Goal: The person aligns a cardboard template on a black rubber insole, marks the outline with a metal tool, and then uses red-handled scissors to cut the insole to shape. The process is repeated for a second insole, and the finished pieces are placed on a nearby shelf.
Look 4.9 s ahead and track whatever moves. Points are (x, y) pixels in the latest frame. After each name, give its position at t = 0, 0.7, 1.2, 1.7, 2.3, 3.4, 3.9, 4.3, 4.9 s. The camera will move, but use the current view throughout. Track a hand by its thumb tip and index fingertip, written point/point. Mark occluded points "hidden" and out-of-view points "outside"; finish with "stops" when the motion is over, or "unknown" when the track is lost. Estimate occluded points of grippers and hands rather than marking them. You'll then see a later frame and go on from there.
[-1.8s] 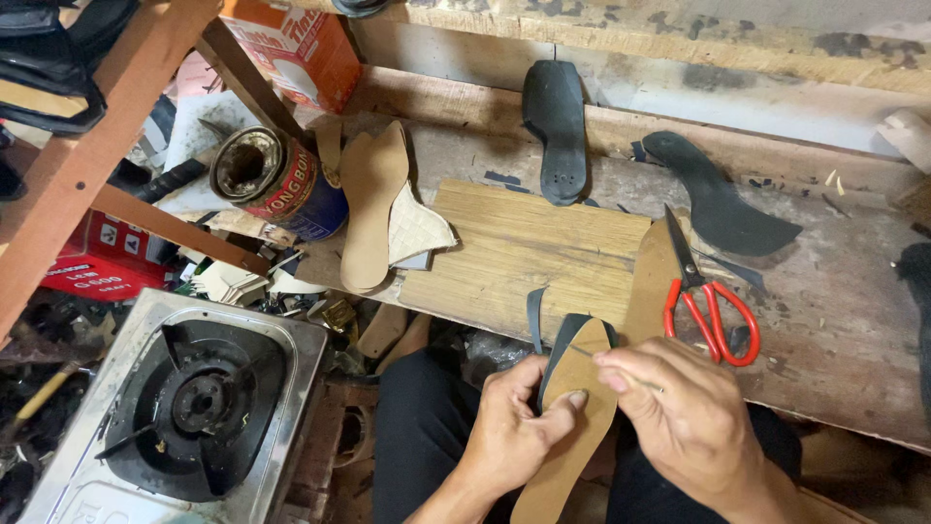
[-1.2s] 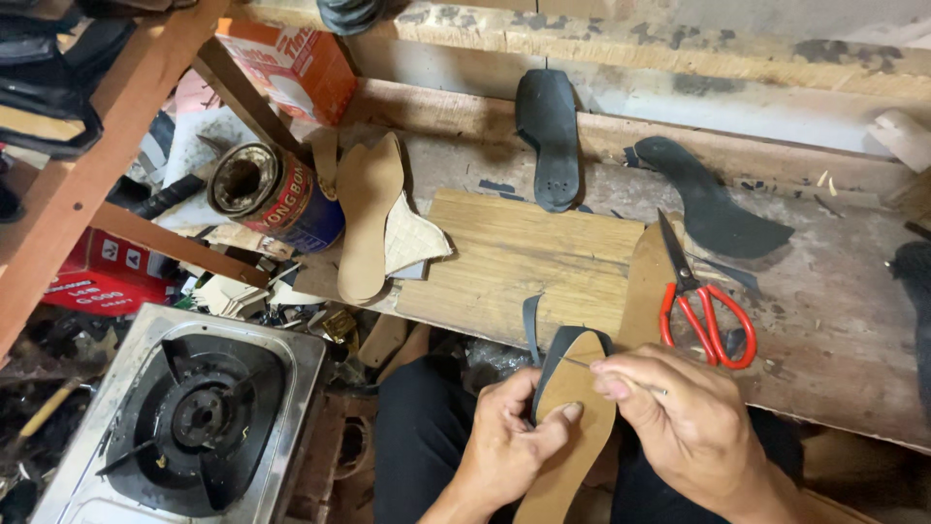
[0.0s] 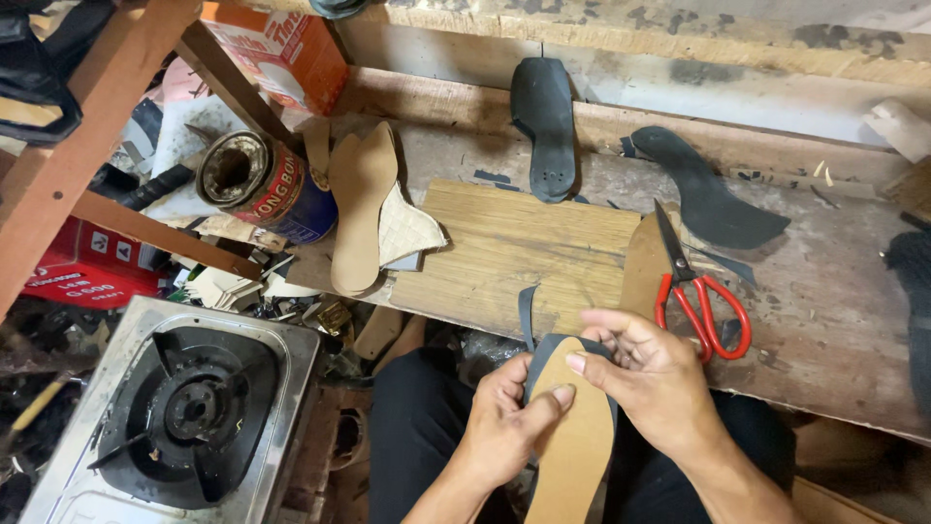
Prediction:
black rubber insole: (544, 358) (539, 360) (537, 357) (518, 354) (506, 344) (535, 361) (502, 395) (520, 428) (526, 444)
tan cardboard insole template: (573, 434) (563, 435) (561, 433) (553, 430) (549, 424) (553, 440) (531, 398) (546, 360) (571, 291)
thin metal marking tool: (617, 344) (593, 367) (589, 367) (588, 362) (592, 387) (586, 377) (546, 359) (572, 347) (603, 233)
left hand: (570, 388)/(571, 376) (563, 388)/(566, 380) (561, 387)/(566, 376) (547, 375)/(550, 364) (532, 365)/(535, 349) (555, 388)/(556, 381) (510, 348)/(509, 339) (487, 374)/(512, 362) (511, 431)/(527, 417)
right hand: (576, 362)/(579, 319) (592, 370)/(592, 354) (593, 370)/(594, 356) (602, 371)/(598, 351) (606, 417)/(609, 392) (591, 382)/(589, 364) (514, 470)/(541, 380) (556, 411)/(564, 334) (576, 282)/(596, 240)

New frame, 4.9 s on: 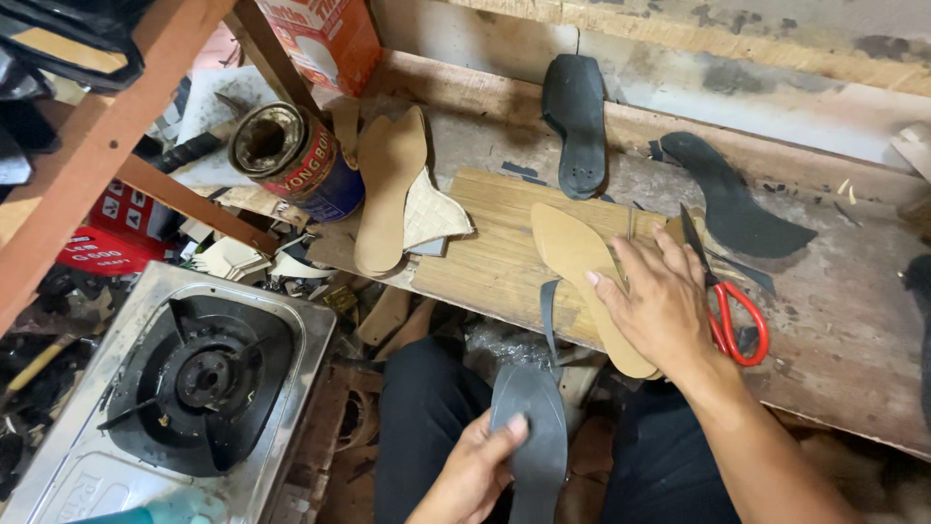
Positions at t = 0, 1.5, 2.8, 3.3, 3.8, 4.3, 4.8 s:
black rubber insole: (532, 437) (522, 348) (549, 347) (542, 346) (535, 357) stops
thin metal marking tool: (630, 233) (624, 258) stops
red-handled scissors: (719, 291) (619, 403) (605, 409) (602, 417) (592, 419) stops
left hand: (520, 423)/(535, 411) (512, 346)/(511, 312) (544, 339)/(546, 303) (533, 329)/(534, 294) (529, 331)/(524, 294) (532, 344)/(529, 301) (531, 349)/(530, 305)
right hand: (595, 280)/(618, 241) (590, 456)/(605, 440) (576, 449)/(583, 426) (576, 460)/(584, 448) (566, 460)/(582, 454) (569, 464)/(582, 458) (568, 467)/(586, 464)

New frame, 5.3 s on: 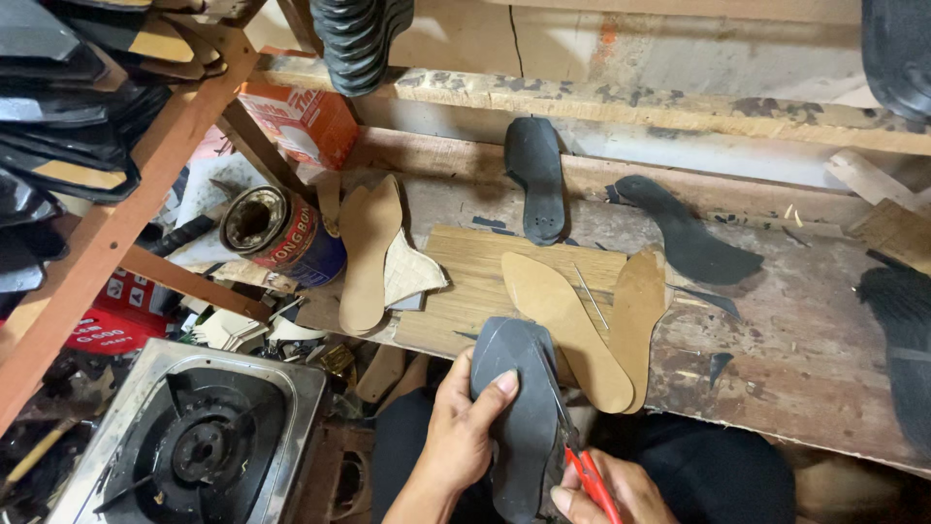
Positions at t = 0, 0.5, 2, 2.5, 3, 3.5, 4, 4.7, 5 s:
black rubber insole: (522, 410) (520, 415) (529, 426) (526, 427) (521, 431) (507, 444) (500, 456) stops
red-handled scissors: (573, 448) (576, 457) (573, 443) (573, 441) (581, 435) (597, 446) (609, 459) stops
left hand: (512, 379)/(511, 353) (509, 383)/(508, 356) (526, 409)/(528, 388) (520, 410)/(524, 385) (519, 416)/(526, 388) (519, 429)/(528, 404) (512, 445)/(522, 422) (512, 449)/(522, 429) (513, 453)/(524, 431)
right hand: (563, 498)/(574, 491) (565, 509)/(585, 503) (563, 496)/(566, 483) (566, 497)/(573, 487) (574, 492)/(581, 481) (598, 505)/(613, 499) (620, 518)/(635, 506) (618, 523)/(626, 505) outside/(628, 507)

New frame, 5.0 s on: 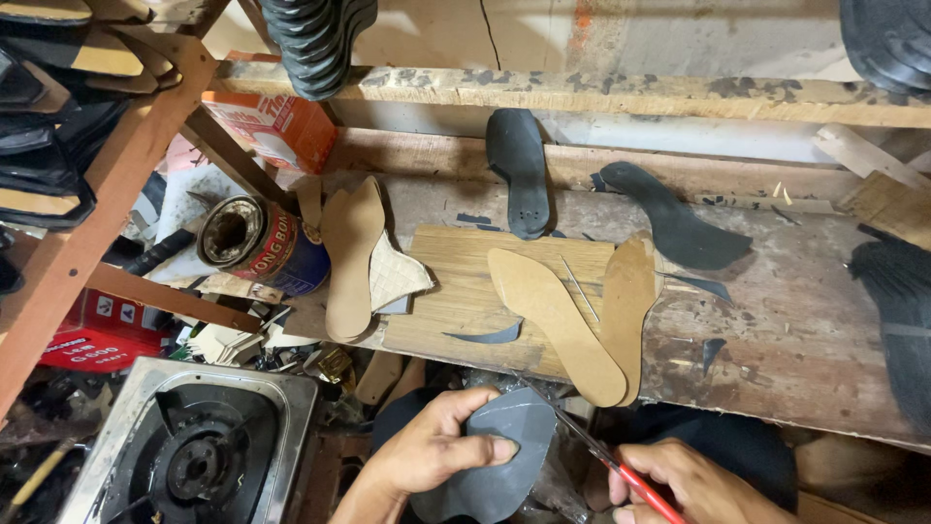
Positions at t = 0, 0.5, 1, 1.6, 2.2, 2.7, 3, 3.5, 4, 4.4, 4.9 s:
black rubber insole: (498, 460) (495, 466) (468, 416) (449, 380) (449, 381) (449, 382) (449, 377) (452, 380) (451, 383) (461, 392) (464, 395)
red-handled scissors: (604, 456) (614, 466) (622, 441) (573, 444) (587, 458) (582, 456) (588, 456) (586, 456) (591, 468) stops
left hand: (508, 453)/(519, 430) (509, 455)/(520, 437) (442, 433)/(489, 362) (491, 386)/(485, 358) (496, 391)/(493, 362) (499, 398)/(494, 364) (498, 397)/(497, 369) (509, 411)/(505, 379) (509, 417)/(508, 388) (520, 436)/(513, 387) (523, 445)/(522, 392)
right hand: (620, 518)/(628, 498) outside/(650, 515) (627, 488)/(622, 475) (566, 510)/(564, 484) (582, 517)/(591, 509) (578, 490)/(580, 495) (598, 489)/(596, 498) (590, 498)/(591, 498) (601, 496)/(606, 502) (595, 496)/(597, 503) (598, 504)/(603, 506)

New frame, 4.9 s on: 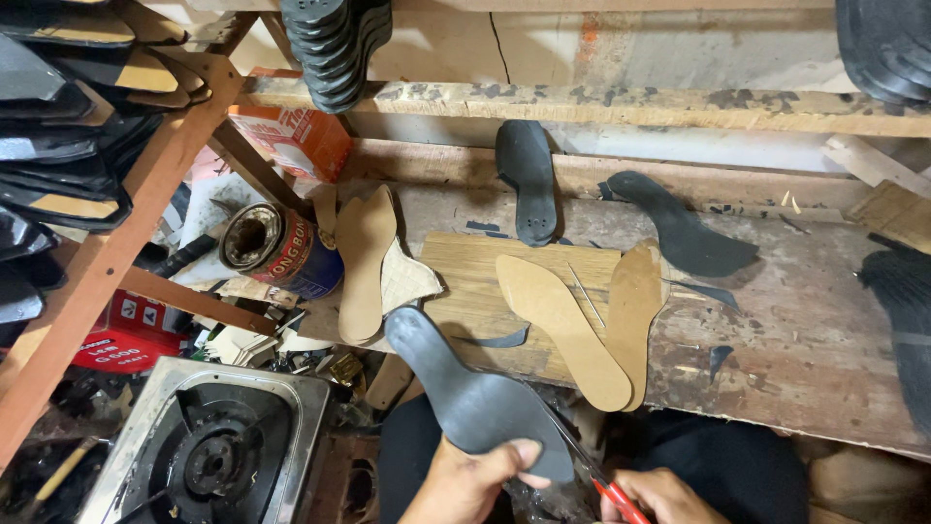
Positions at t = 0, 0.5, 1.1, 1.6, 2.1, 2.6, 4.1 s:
black rubber insole: (471, 397) (477, 405) (481, 407) (487, 408) (495, 410) (458, 364) (505, 248)
red-handled scissors: (598, 476) (606, 484) (606, 482) (603, 476) (620, 446) (787, 318) (781, 326)
left hand: (529, 448)/(528, 396) (533, 458)/(531, 403) (539, 468)/(543, 423) (545, 473)/(550, 428) (547, 495)/(556, 450) (491, 365)/(492, 337) (476, 297)/(454, 261)
right hand: (605, 511)/(610, 514) (613, 509)/(623, 519) (616, 519)/(627, 519) (610, 523)/(626, 522) (623, 496)/(643, 488) (770, 353)/(807, 349) (524, 310)/(526, 272)

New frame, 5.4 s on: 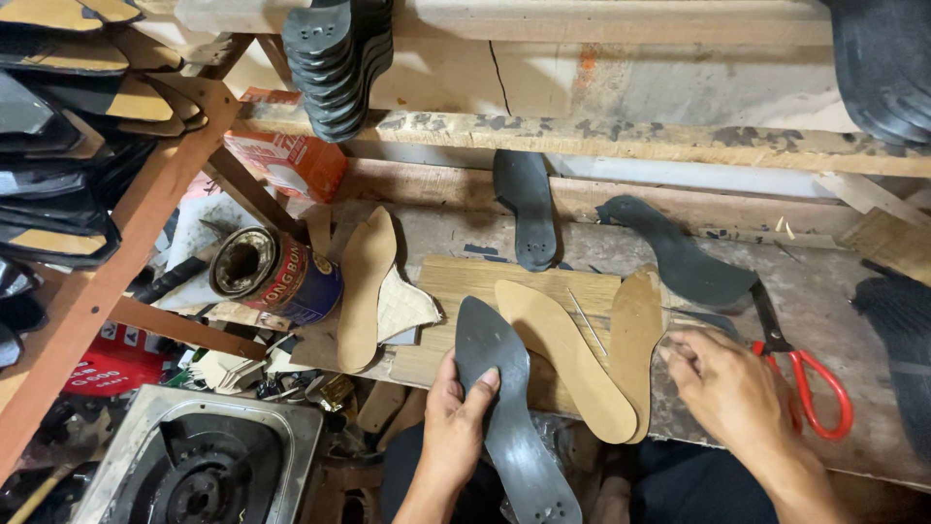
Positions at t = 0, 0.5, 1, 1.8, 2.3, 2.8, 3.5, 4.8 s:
black rubber insole: (509, 412) (520, 433) (524, 427) (542, 452) (544, 462) (525, 434) (462, 231) (463, 206)
red-handled scissors: (783, 354) (776, 348) (808, 346) (599, 487) (607, 496) (677, 453) (758, 334) (740, 362)
left hand: (493, 375)/(485, 342) (497, 395)/(485, 363) (503, 392)/(492, 362) (528, 426)/(518, 392) (532, 435)/(526, 402) (507, 409)/(498, 365) (457, 188)/(446, 183) (520, 378)/(522, 351)
right hand: (670, 355)/(673, 334) (769, 387)/(805, 356) (772, 383)/(787, 361) (556, 490)/(558, 471) (561, 497)/(566, 477) (639, 446)/(653, 434) (742, 354)/(786, 350) (735, 285)/(766, 261)

